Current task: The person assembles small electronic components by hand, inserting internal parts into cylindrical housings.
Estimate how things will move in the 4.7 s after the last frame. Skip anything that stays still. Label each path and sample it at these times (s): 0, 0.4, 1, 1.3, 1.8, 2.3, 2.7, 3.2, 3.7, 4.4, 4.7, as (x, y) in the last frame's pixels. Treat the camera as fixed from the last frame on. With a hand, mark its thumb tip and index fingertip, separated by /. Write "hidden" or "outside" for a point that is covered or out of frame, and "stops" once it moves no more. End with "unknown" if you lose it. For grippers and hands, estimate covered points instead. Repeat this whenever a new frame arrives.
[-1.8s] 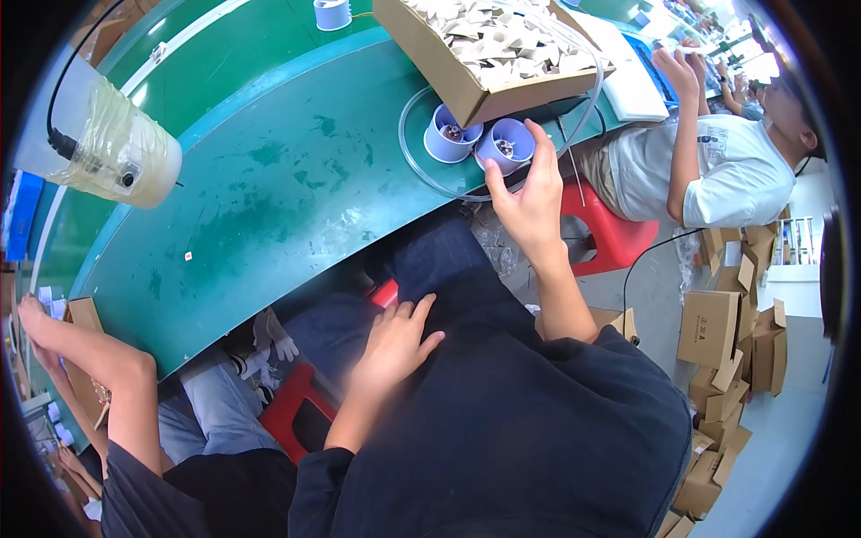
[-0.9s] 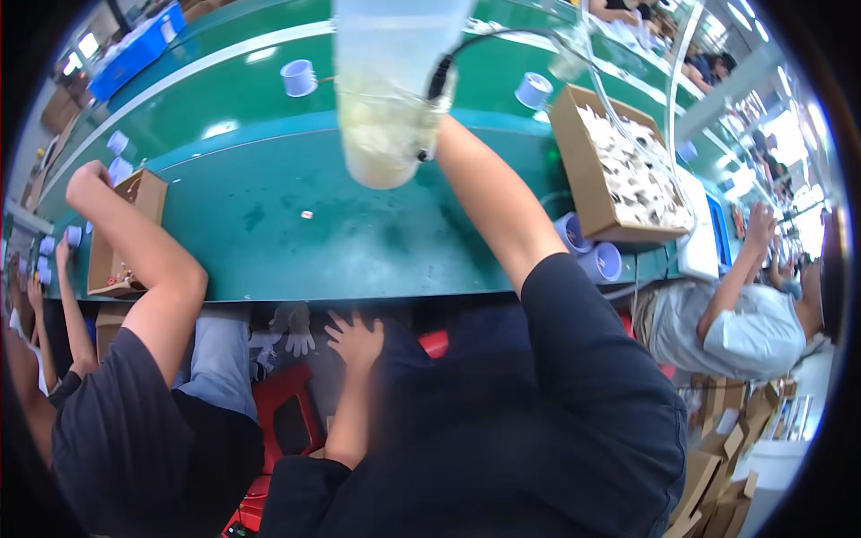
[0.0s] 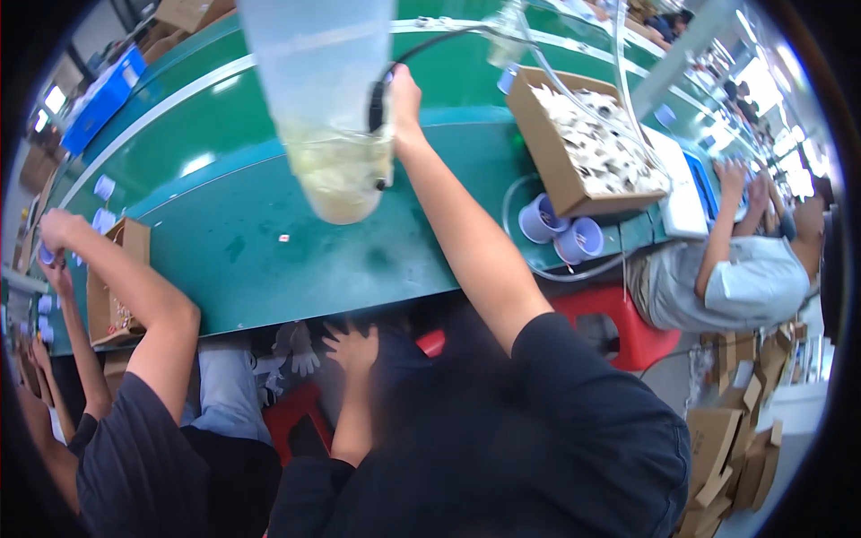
lavender cylindrical fan housing: (362, 143) (470, 215) (372, 291) (362, 294) (395, 289) (402, 290) (405, 290) (408, 287) (417, 307) (470, 320) (510, 292)
hanging translucent taped dispenser: (330, 121) (330, 121) (330, 121) (335, 150) (397, 183) (410, 184) (415, 183) (400, 188) (295, 104) stops
left hand: (374, 325)/(346, 313) (417, 334)/(406, 307) (377, 300)/(348, 262) (339, 295)/(347, 258) (432, 281)/(344, 238) (444, 283)/(348, 243) (443, 283)/(352, 243) (438, 284)/(344, 244) (441, 313)/(356, 272) (486, 331)/(431, 275) (524, 310)/(482, 239)
right hand: (356, 87)/(390, 67) (443, 233)/(494, 169) (386, 217)/(405, 91) (329, 169)/(306, 68) (449, 248)/(427, 132) (504, 250)/(434, 123) (504, 264)/(411, 132) (486, 271)/(377, 120) (546, 145)/(537, 117) (544, 103)/(541, 80) (566, 107)/(571, 83)

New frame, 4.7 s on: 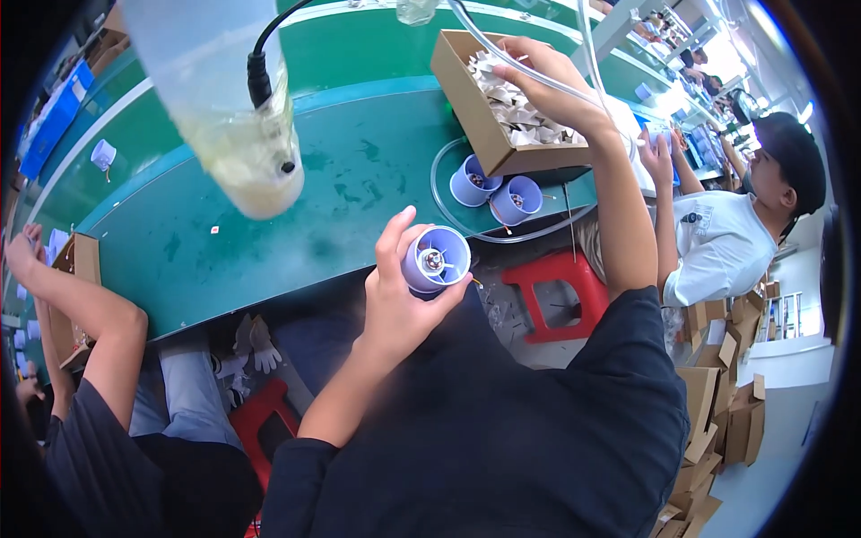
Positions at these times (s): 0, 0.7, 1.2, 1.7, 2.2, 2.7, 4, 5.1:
lavender cylindrical fan housing: (435, 260) (424, 259) (409, 262) (410, 261) (408, 254) (347, 61) hidden (387, 56)
lavender cylindrical fan housing: (104, 155) (104, 155) (104, 155) (104, 155) (104, 155) (104, 155) (154, 80) (297, 287)
white fan impeller: hidden (498, 81) (430, 251) (418, 260) (411, 251) (351, 55) hidden hidden
left hand: (462, 278)/(405, 207) (456, 273)/(395, 208) (447, 277)/(373, 203) (445, 276)/(376, 204) (443, 271)/(364, 203) (410, 350)/(398, 316) (323, 314)/(295, 308) (344, 276)/(290, 244)
right hand: (496, 66)/(503, 42) (502, 105)/(504, 69) (447, 286)/(413, 224) (447, 269)/(421, 250) (422, 272)/(407, 216) (334, 63)/(355, 46) (215, 84)/(218, 72) (264, 138)/(270, 30)

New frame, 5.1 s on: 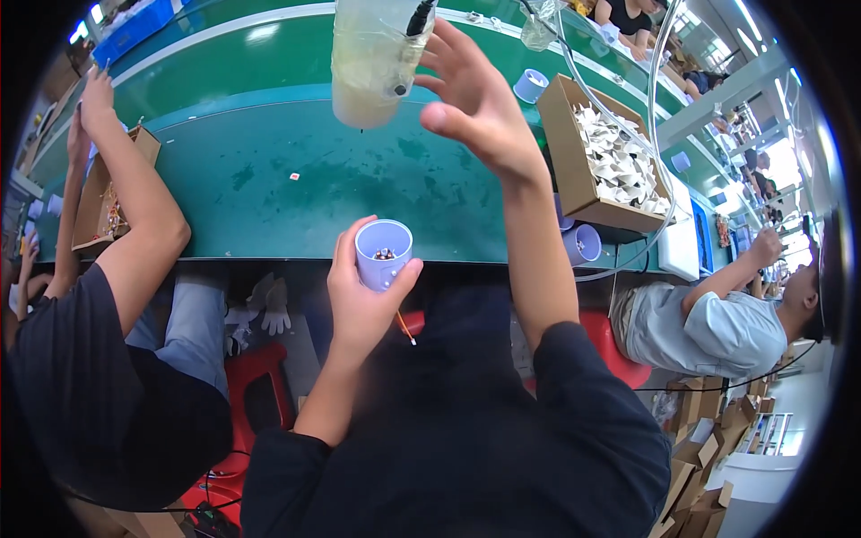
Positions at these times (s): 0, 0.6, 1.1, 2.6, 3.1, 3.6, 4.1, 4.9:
lavender cylindrical fan housing: (383, 254) (372, 220) (391, 231) (432, 270) (442, 280) (452, 282) (470, 258) (464, 255)
hanging translucent taped dispenser: (374, 61) (404, 119) hidden (356, 84) stops
white fan impeller: hidden hidden hidden hidden hidden (591, 140) (581, 182) (470, 255)
left hand: (414, 263)/(372, 218) (404, 233)/(330, 185) (418, 242)/(361, 198) (433, 295)/(375, 248) (449, 305)/(402, 257) (455, 307)/(413, 258) (475, 289)/(431, 229) (473, 287)/(430, 226)
right hand: (405, 114)/(428, 25) (444, 194)/(394, 56) unknown

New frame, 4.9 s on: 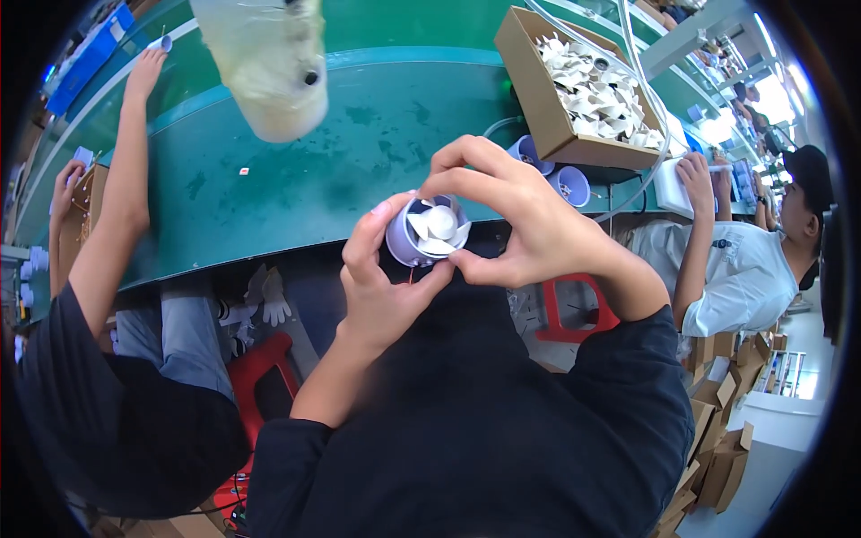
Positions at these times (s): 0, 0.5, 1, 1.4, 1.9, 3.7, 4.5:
lavender cylindrical fan housing: (424, 231) (424, 235) (444, 245) (449, 189) (405, 20) (472, 22) (472, 22)
white fan impeller: (439, 226) (429, 231) (444, 242) (458, 184) hidden hidden hidden
left hand: (453, 257)/(385, 202) (452, 254)/(395, 194) (465, 266)/(408, 214) (457, 259)/(390, 218) (359, 275)/(335, 255) (347, 276)/(333, 266) (342, 279)/(327, 269)
right hand: (466, 256)/(431, 196) (464, 237)/(436, 221) (455, 232)/(455, 216) (450, 230)/(444, 164) (388, 28)/(424, 2) (402, 192)/(403, 182) (392, 202)/(393, 196)

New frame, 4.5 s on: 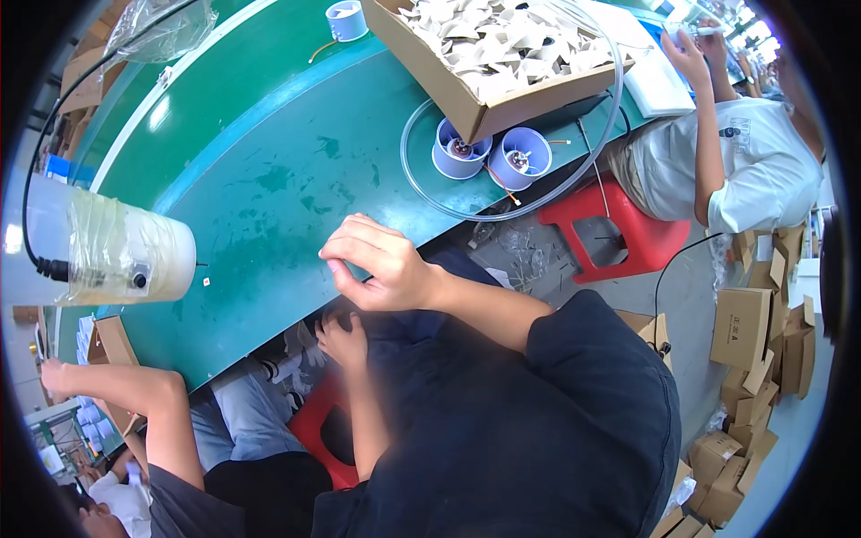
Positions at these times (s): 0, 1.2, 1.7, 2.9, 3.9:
lavender cylindrical fan housing: hidden hidden hidden (140, 205) (308, 299)
left hand: (354, 314)/(338, 310) (354, 312)/(336, 312) (352, 313)/(334, 311) (363, 313)/(349, 312) (339, 318)/(270, 303)

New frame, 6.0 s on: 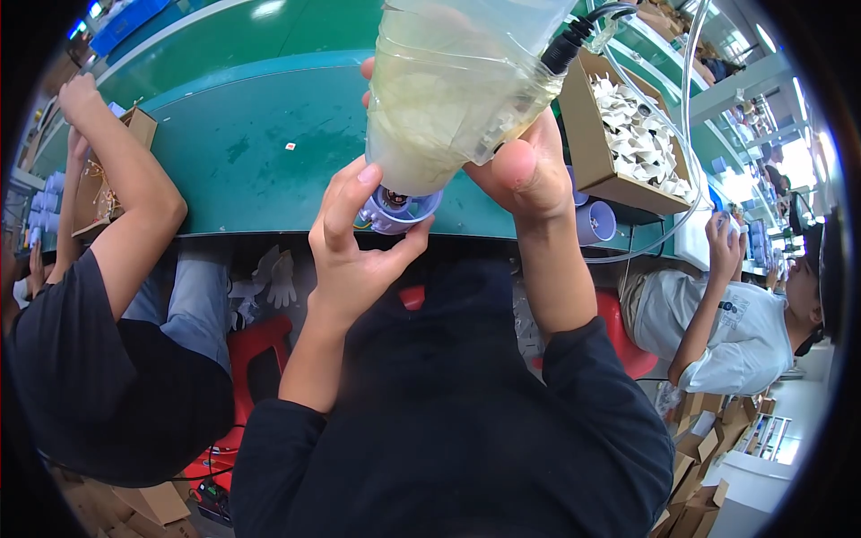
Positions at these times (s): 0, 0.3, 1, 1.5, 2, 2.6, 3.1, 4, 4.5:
lavender cylindrical fan housing: hidden (397, 206) (421, 244) (420, 255) (435, 260) (436, 261) (467, 256) (477, 259) (474, 147)
hanging translucent taped dispenser: (444, 94) (432, 95) outside stops
white fan impeller: hidden hidden hidden hidden hidden hidden (622, 141) (487, 259) (483, 140)
right hand: (522, 172)/(429, 20) (517, 167)/(428, 16) (646, 116)/(647, 107) (645, 109)/(642, 97) (631, 96)/(629, 81) (615, 123)/(628, 112) (629, 145)/(629, 115) (504, 273)/(496, 252) (463, 163)/(480, 110)

